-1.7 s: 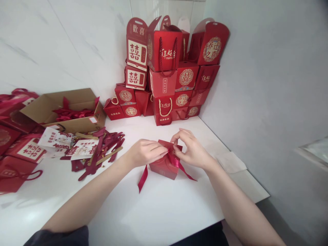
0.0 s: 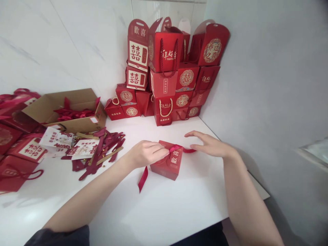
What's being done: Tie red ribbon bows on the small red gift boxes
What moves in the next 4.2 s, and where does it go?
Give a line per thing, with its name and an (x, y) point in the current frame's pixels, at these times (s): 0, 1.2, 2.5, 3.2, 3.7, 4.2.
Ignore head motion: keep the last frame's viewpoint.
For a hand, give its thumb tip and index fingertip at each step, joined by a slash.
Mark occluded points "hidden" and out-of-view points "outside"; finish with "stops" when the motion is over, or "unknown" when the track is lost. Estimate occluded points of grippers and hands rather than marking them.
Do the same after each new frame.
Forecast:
small red gift box: (167, 161) (166, 162) (167, 162) (167, 162) (162, 160) (160, 161)
red satin ribbon: (172, 150) (169, 152) (168, 154) (170, 151) (164, 152) (160, 154)
left hand: (165, 153)/(167, 154) (161, 153)/(154, 153) (155, 158)/(157, 152) (164, 152)/(161, 154) (158, 151)/(151, 156) (145, 158)/(143, 160)
right hand: (191, 142)/(185, 136) (175, 150)/(175, 147) (180, 151)/(177, 147) (178, 148)/(177, 149) (176, 150)/(174, 146) (176, 151)/(177, 150)

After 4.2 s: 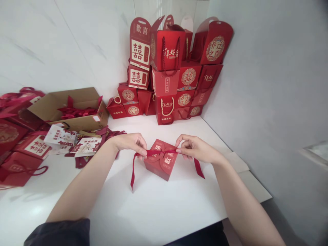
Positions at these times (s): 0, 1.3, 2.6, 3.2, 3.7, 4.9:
left hand: (146, 156)/(144, 158) (166, 149)/(165, 150) (168, 151)/(165, 148) (164, 146)/(162, 146) (165, 148)/(162, 146) (162, 148)/(156, 145)
right hand: (177, 150)/(179, 149) (182, 151)/(184, 155) (166, 142)/(167, 144) (166, 148)/(166, 147) (170, 150)/(164, 152) (169, 149)/(167, 149)

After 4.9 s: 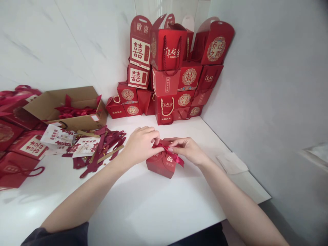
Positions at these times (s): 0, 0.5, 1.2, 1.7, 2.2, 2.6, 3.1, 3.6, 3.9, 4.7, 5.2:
small red gift box: (162, 160) (162, 160) (162, 158) (163, 158) (163, 159) (164, 158) (165, 157) (164, 156) (163, 156) (163, 153) (160, 153)
left hand: (163, 148)/(156, 145) (162, 150)/(156, 154) (155, 151)/(149, 151) (157, 153)/(158, 152) (157, 150)/(163, 149) (155, 147)/(161, 148) (161, 143)/(157, 148) (162, 147)/(157, 153) (162, 144)/(150, 149) (159, 143)/(154, 152) (159, 141)/(148, 149)
right hand: (169, 149)/(167, 149) (171, 149)/(170, 151) (181, 148)/(180, 148) (174, 148)/(177, 150) (174, 147)/(176, 152) (174, 146)/(177, 151) (175, 142)/(178, 150) (174, 142)/(174, 151) (174, 141)/(175, 150) (180, 140)/(176, 135) (176, 149)/(167, 147)

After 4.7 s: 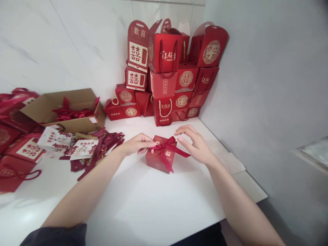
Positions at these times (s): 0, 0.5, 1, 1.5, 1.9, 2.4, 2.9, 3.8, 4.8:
red satin ribbon: (164, 146) (160, 147) (159, 147) (165, 151) stops
left hand: (157, 145)/(151, 154) (157, 142)/(146, 150) (158, 143)/(143, 145) (161, 150)/(147, 150) (164, 161)/(145, 164) (159, 161)/(144, 167) (151, 167)/(149, 171) (158, 169)/(149, 175) (149, 171)/(140, 170)
right hand: (177, 141)/(173, 136) (174, 150)/(165, 148) (176, 144)/(184, 152) (192, 166)/(192, 168) (177, 143)/(178, 145) (173, 149)/(175, 155) (172, 146)/(177, 154) stops

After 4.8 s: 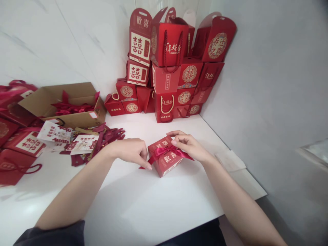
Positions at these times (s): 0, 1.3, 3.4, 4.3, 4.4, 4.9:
small red gift box: (165, 156) (162, 155) (158, 152) (162, 150) stops
left hand: (150, 167)/(142, 166) (161, 139)/(160, 147) unknown
right hand: (172, 141)/(178, 150) (171, 146)/(174, 153) (162, 166)/(161, 168) (176, 157)/(180, 158) (172, 166)/(177, 169) (169, 179)/(170, 180)

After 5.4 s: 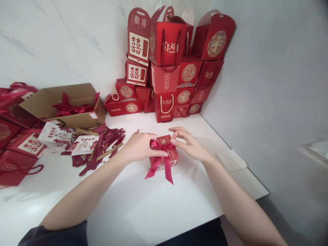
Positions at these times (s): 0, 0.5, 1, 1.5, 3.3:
left hand: (169, 155)/(152, 149) (167, 156)/(149, 151) (166, 155)/(150, 152) (163, 154)/(147, 152) (162, 141)/(146, 143)
right hand: (172, 140)/(173, 143) (170, 142)/(175, 149) (171, 142)/(175, 150) (171, 142)/(176, 149) (172, 163)/(176, 176)

